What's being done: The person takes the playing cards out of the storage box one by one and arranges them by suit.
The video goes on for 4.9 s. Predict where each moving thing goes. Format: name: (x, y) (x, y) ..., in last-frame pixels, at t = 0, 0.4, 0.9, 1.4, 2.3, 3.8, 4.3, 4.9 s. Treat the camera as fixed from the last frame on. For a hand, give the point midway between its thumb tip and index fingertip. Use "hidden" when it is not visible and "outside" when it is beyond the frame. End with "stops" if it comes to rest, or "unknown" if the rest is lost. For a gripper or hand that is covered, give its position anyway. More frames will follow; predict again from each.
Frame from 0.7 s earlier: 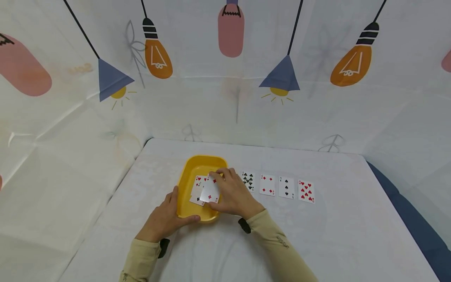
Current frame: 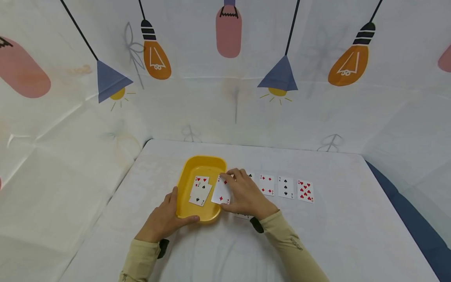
two of diamonds card: (222, 190) (229, 193) (241, 195) (250, 199) (263, 207) stops
right hand: (221, 192) (227, 193) (240, 195) (250, 201) (264, 210) (262, 207) (252, 198) (234, 187)

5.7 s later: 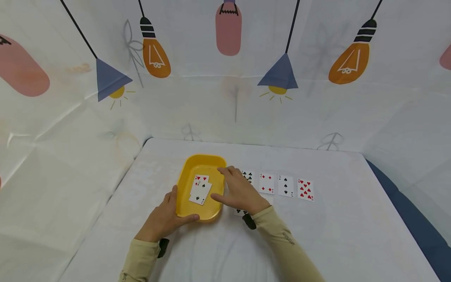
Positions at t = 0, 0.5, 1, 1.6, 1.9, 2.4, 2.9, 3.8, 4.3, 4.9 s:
right hand: (214, 184) (205, 181) (199, 191) (199, 194) (199, 194) (199, 194) (199, 194) (197, 193) (196, 191) (195, 189)

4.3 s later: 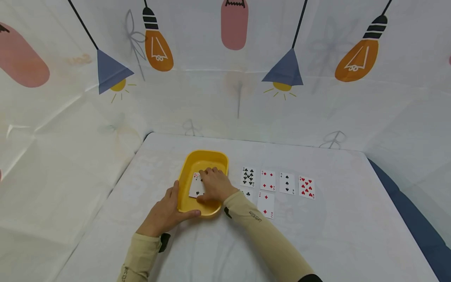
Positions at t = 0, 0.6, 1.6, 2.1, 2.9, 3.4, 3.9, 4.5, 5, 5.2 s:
two of spades card: (197, 186) (198, 184) (206, 182) (222, 184) (244, 187) (258, 191) (274, 195) (286, 204) (289, 208) (289, 207)
right hand: (198, 187) (196, 185) (204, 184) (220, 185) (242, 189) (258, 193) (273, 197) (286, 206) (290, 211) (290, 211)

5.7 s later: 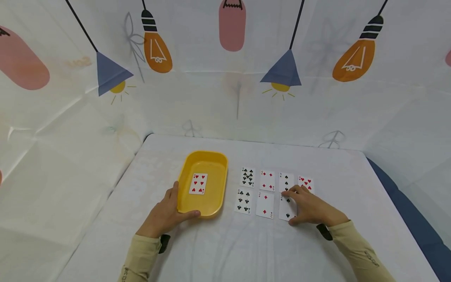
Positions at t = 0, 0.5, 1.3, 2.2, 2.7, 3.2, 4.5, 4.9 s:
right hand: (288, 211) (289, 210) (279, 199) (259, 179) (242, 175) (226, 174) (202, 173) (197, 174)

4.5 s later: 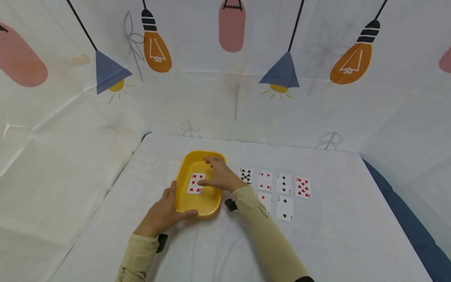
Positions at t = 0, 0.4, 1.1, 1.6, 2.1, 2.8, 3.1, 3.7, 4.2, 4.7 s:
right hand: (200, 172) (196, 174) (194, 182) (194, 182) (194, 182) (192, 181) (192, 181) (191, 182) (194, 182) (200, 180)

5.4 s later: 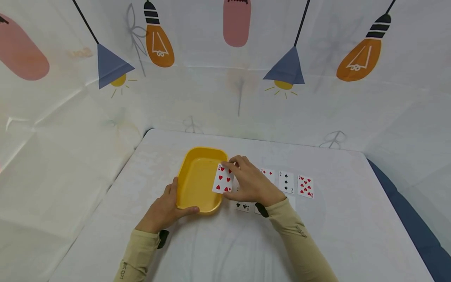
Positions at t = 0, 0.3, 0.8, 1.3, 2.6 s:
six of hearts card: (223, 179) (233, 181) (249, 186) (262, 193) (304, 209)
right hand: (223, 181) (233, 183) (249, 189) (263, 195) (307, 211)

